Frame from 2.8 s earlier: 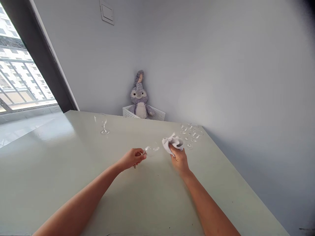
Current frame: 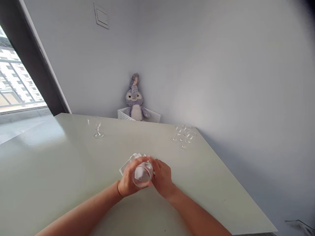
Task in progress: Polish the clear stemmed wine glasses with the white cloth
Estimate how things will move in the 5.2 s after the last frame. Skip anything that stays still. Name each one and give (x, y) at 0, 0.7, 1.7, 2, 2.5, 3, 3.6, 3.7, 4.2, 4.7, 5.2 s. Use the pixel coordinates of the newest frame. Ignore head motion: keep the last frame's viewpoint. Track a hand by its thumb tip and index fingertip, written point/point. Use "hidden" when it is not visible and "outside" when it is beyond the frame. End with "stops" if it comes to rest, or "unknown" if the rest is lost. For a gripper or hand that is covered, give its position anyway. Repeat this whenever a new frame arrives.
white cloth: hidden (140, 170) (136, 168) (135, 165) (136, 165) (141, 160) (161, 167) (160, 165) (139, 158) (141, 171) (142, 173)
clear stemmed wine glass: (143, 174) (176, 142) stops
clear stemmed wine glass: (95, 127) (95, 127) (95, 127) (95, 127) (94, 127) (111, 126) (128, 144) (128, 143) (132, 147) (139, 160) (143, 162)
right hand: (149, 168)/(146, 163) (173, 147)/(172, 147) (171, 152)/(172, 152) (129, 186)/(130, 174) (135, 177)/(134, 176) (149, 158)/(147, 161) (166, 148)/(165, 150) (168, 147)/(166, 147) (139, 156)/(138, 145) (143, 167)/(137, 160) (146, 169)/(143, 163)

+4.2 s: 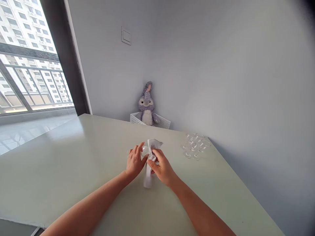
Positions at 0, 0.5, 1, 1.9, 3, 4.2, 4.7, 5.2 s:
white cloth: (152, 161) (152, 174) (153, 175) (158, 180) (159, 160) (158, 164) (162, 167) (160, 169)
clear stemmed wine glass: (145, 149) (152, 162) (156, 164) (160, 166) (155, 164) (159, 158) (163, 159) (155, 160)
left hand: (145, 154)/(144, 143) (149, 162)/(155, 152) (155, 168)/(157, 159) (155, 170)/(153, 168) (150, 165)/(148, 167) (151, 167)/(157, 155) (158, 162)/(162, 158) (157, 161)/(158, 157)
right hand: (153, 159)/(151, 148) (154, 170)/(149, 162) (158, 172)/(154, 166) (161, 173)/(157, 168) (159, 174)/(153, 166) (161, 166)/(157, 157) (163, 163)/(160, 167) (161, 164)/(158, 166)

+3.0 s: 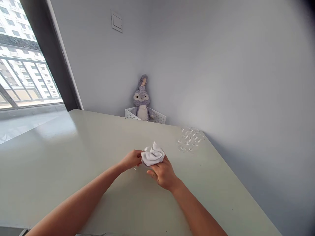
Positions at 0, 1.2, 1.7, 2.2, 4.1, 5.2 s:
white cloth: (153, 155) (152, 158) (156, 161) (154, 164) (156, 174) (155, 174)
clear stemmed wine glass: (148, 159) (152, 153) (155, 154) (148, 155) (178, 158) (193, 146)
left hand: (144, 160)/(142, 162) (144, 162)/(150, 150) (152, 157)/(156, 153) (151, 156)/(151, 152) (158, 174)/(159, 155) (151, 164)/(155, 153)
right hand: (152, 169)/(146, 161) (154, 161)/(150, 152) (157, 158)/(154, 162) (154, 159)/(151, 161) (165, 154)/(162, 154) (190, 151)/(190, 154)

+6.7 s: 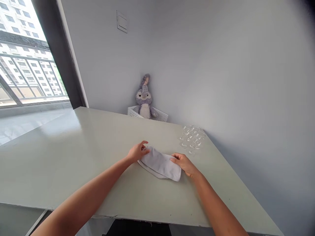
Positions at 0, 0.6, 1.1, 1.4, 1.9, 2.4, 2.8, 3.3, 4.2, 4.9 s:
white cloth: (160, 163) (148, 164) (152, 165) (157, 147) (121, 125) (51, 134) (40, 142) (118, 139) (85, 157) (156, 177)
left hand: (148, 151)/(148, 145) (144, 147)/(150, 149) (161, 170)/(164, 158) (164, 150)/(165, 143) (127, 125)/(125, 122) (65, 131)/(55, 129) (56, 137)/(44, 137) (127, 139)/(125, 134) (98, 157)/(96, 149) (166, 187)/(169, 183)
right hand: (171, 158)/(171, 161) (180, 157)/(176, 156) (174, 159)/(170, 160) (178, 155)/(174, 154) (176, 157)/(173, 159) (176, 159)/(173, 160) (174, 160)/(170, 161) (173, 160)/(170, 161) (176, 158)/(172, 157) (197, 152)/(198, 150)

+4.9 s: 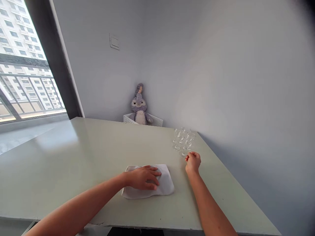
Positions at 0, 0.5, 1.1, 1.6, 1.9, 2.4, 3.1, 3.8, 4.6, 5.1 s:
white cloth: (149, 182) (145, 195) stops
clear stemmed wine glass: (177, 143) (177, 143) (176, 145) (159, 144) (147, 143) (137, 141) (110, 136) (103, 135) stops
clear stemmed wine glass: (185, 147) (180, 145) (150, 147) (150, 147) (137, 146) (134, 146) (107, 141) (95, 142) stops
clear stemmed wine glass: hidden hidden (181, 138) (181, 138) (181, 138) (181, 138) (175, 135) (144, 136) (126, 137) (126, 137)
clear stemmed wine glass: hidden hidden (163, 124) (163, 124) (163, 124) (163, 124) (163, 124) (163, 124) (184, 133) (181, 132)
left hand: (156, 190)/(160, 186) (147, 160)/(151, 161) (146, 171)/(143, 172) (144, 159)/(144, 156) (142, 158)/(141, 152) (139, 156)/(140, 150) (112, 145)/(114, 140) (102, 147)/(98, 140) (81, 152)/(76, 146) (82, 151)/(79, 147)
right hand: (189, 153)/(190, 151) (176, 155)/(177, 149) (175, 149)/(176, 144) (155, 146)/(156, 142) (142, 146)/(142, 144) (143, 151)/(141, 148) (170, 141)/(173, 138) (142, 143)/(141, 139) (186, 146)/(192, 143) (179, 141)/(183, 137)

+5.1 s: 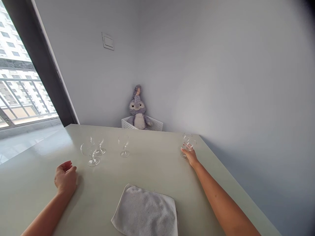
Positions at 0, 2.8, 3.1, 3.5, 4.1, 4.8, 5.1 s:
white cloth: (146, 212) (146, 212) (146, 212) (140, 213) (143, 157) (208, 156) (204, 163)
left hand: (76, 168)/(71, 163) (91, 168)/(91, 156) (89, 168)/(89, 157) (81, 168)/(80, 162) (82, 167)/(81, 161) (80, 167)/(80, 162) (69, 167)/(67, 163)
right hand: (182, 148)/(185, 143) (105, 162)/(114, 145) (107, 166)/(114, 150) (146, 227)/(136, 222) (142, 162)/(138, 156) (204, 156)/(204, 153) (198, 163)/(198, 158)

